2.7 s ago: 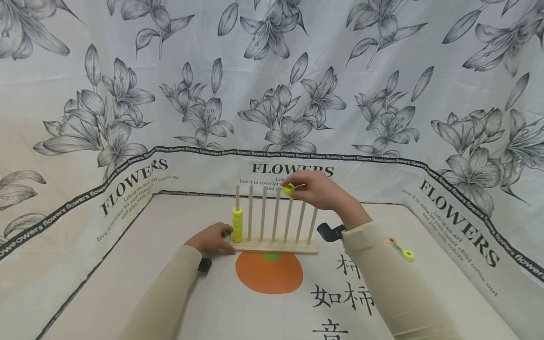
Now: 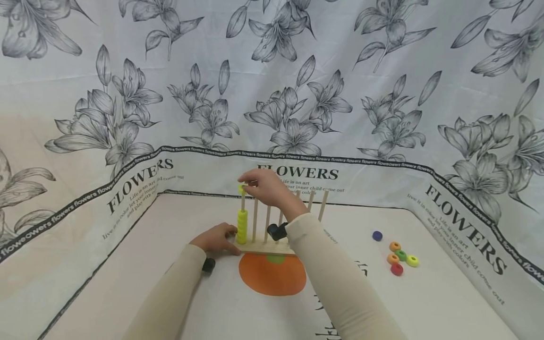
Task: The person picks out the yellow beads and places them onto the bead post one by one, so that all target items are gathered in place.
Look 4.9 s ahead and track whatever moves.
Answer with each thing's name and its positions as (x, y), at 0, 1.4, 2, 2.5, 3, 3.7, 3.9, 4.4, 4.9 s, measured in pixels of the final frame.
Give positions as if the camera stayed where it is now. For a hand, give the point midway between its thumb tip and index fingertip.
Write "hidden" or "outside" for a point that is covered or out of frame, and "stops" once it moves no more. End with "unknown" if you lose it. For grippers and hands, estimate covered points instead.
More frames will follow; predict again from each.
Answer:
yellow bead: (242, 190) (242, 208) stops
right hand: (249, 185) (287, 184) (317, 185) (348, 191) (374, 204) (399, 221) (404, 228) (416, 247) (417, 256)

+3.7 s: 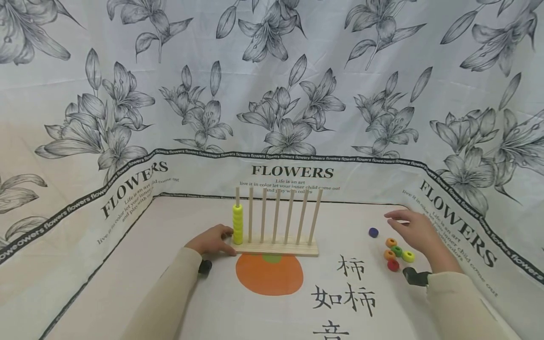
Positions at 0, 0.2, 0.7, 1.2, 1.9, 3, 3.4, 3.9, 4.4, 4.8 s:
yellow bead: (408, 256) (408, 256) (408, 256) (408, 255) (407, 255) (395, 237) (388, 231) (380, 223) (370, 216) (362, 209)
right hand: (393, 218) (398, 224) (410, 243) (412, 252) (410, 253) (398, 238) (391, 232) (383, 224) (375, 216) (367, 208)

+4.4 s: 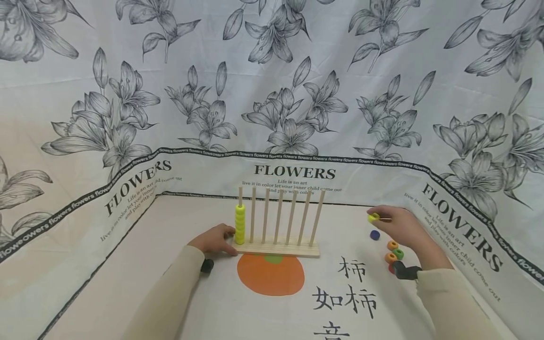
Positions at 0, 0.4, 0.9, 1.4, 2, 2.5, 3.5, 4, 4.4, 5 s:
yellow bead: (373, 217) (365, 210) (355, 200) (339, 191) (320, 184) (306, 179) (276, 179) (262, 180) (251, 181) (241, 183)
right hand: (377, 217) (369, 210) (361, 201) (344, 192) (325, 185) (311, 181) (282, 181) (268, 181) (257, 183) (247, 184)

